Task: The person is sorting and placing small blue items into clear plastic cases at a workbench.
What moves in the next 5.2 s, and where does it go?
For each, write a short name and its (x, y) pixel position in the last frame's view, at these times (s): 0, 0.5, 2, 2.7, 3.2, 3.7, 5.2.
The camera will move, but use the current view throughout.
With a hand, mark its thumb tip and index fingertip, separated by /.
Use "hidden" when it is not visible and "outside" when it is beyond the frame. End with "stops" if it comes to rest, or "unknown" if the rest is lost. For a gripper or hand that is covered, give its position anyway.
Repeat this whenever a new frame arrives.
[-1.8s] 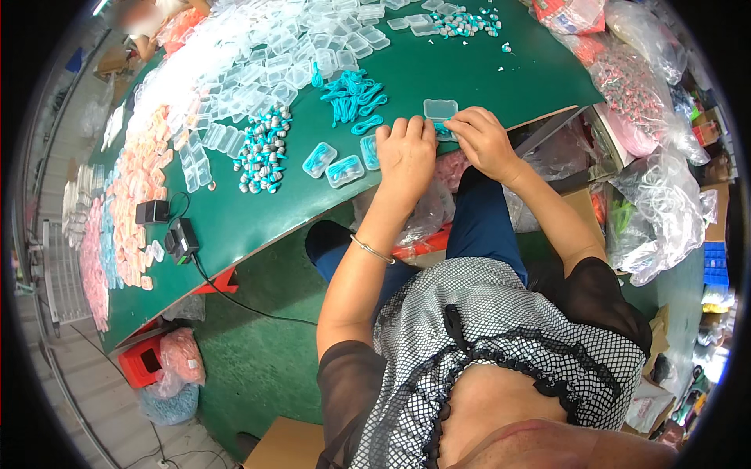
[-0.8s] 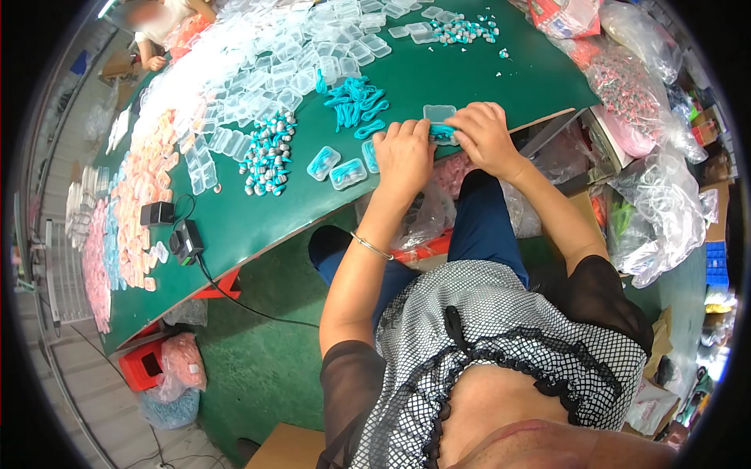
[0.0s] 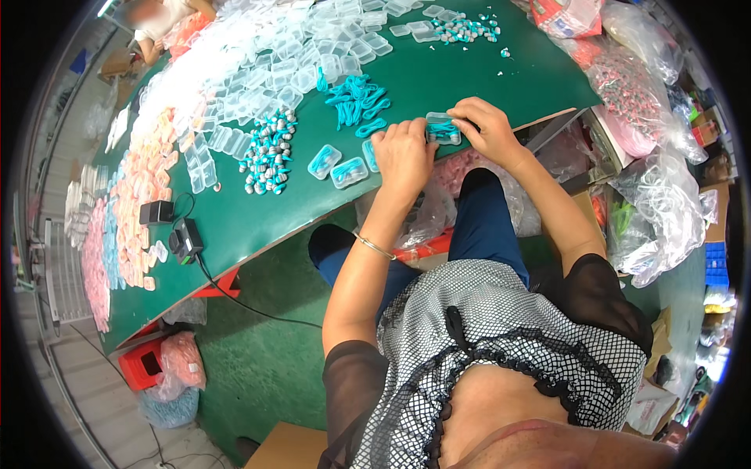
clear plastic case: (442, 129) (441, 131) (447, 129) (445, 135) (448, 138) (404, 130) hidden
left hand: (432, 147)/(424, 121) (432, 145)/(428, 112) (435, 142)/(432, 123) (439, 148)/(435, 132) (444, 150)/(435, 134) (374, 169)/(344, 136) (420, 213)/(417, 209)
right hand: (456, 121)/(453, 112) (459, 136)/(454, 125) (469, 152)/(466, 126) (452, 139)/(448, 124) (453, 144)/(446, 127) (412, 140)/(405, 121) (413, 208)/(415, 199)

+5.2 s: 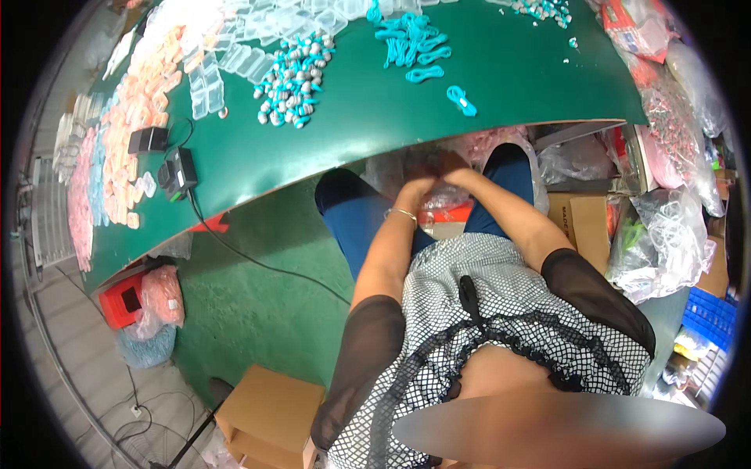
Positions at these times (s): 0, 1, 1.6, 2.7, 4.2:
clear plastic case: hidden hidden (467, 46) (467, 88) (467, 88)
coiled blue cord: (461, 101) (461, 101) (460, 109) (422, 93) hidden
left hand: (431, 175)/(427, 169) (417, 198)/(419, 183) (457, 115)/(451, 93) (300, 61)/(299, 64) (439, 89)/(436, 79)
right hand: (425, 169)/(428, 159) (433, 10)/outside (485, 64)/(480, 57) (506, 88)/(496, 84) (520, 52)/(526, 44)

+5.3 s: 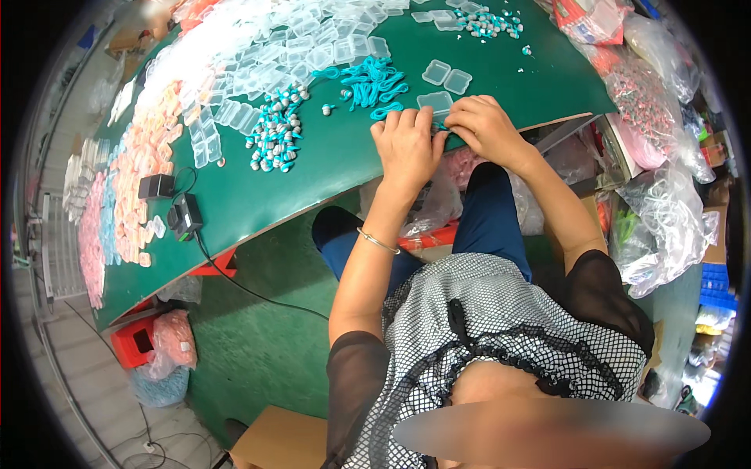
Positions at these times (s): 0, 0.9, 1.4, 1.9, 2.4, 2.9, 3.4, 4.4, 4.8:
clear plastic case: (438, 114) (431, 118) (433, 119) (438, 127) (442, 123) (368, 144) stops
clear plastic case: (447, 77) (447, 77) (447, 77) (447, 77) (447, 77) (447, 74) (445, 108) (433, 116) (433, 116)
left hand: (442, 135)/(431, 114) (438, 145)/(422, 119) (438, 145)/(421, 120) (439, 145)/(417, 116) (435, 134)/(425, 120) (367, 159)/(358, 144) (360, 163)/(347, 143) (320, 108)/(311, 108) (323, 110)/(321, 105)
right hand: (457, 129)/(452, 123) (449, 120)/(445, 113) (441, 100)/(433, 92) (458, 124)/(450, 113) (451, 132)/(444, 116) (457, 91)/(448, 74) (454, 103)/(447, 91) (459, 47)/(456, 41) (401, 117)/(394, 104)

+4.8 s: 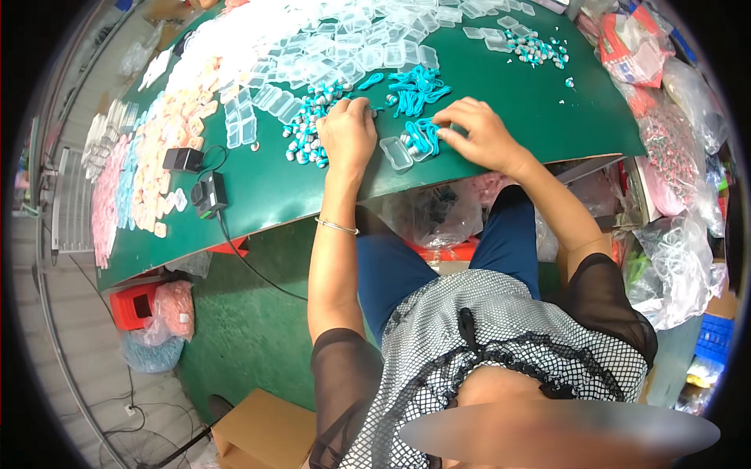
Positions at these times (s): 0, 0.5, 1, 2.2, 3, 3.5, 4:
clear plastic case: (405, 150) (406, 149) (397, 152) (401, 160) stops
coiled blue cord: (429, 138) (418, 139) (404, 162) (408, 167) (408, 166) (397, 173) (400, 171)
left hand: (367, 111)/(366, 106) (395, 150)/(370, 138) (379, 149)/(371, 132) (403, 177)/(392, 137) stops
right hand: (444, 131)/(440, 118) (430, 145)/(418, 119) (408, 177)/(403, 146) (420, 156)/(412, 150) (417, 155)/(413, 148) (405, 164)/(398, 162) (408, 162)/(405, 157)

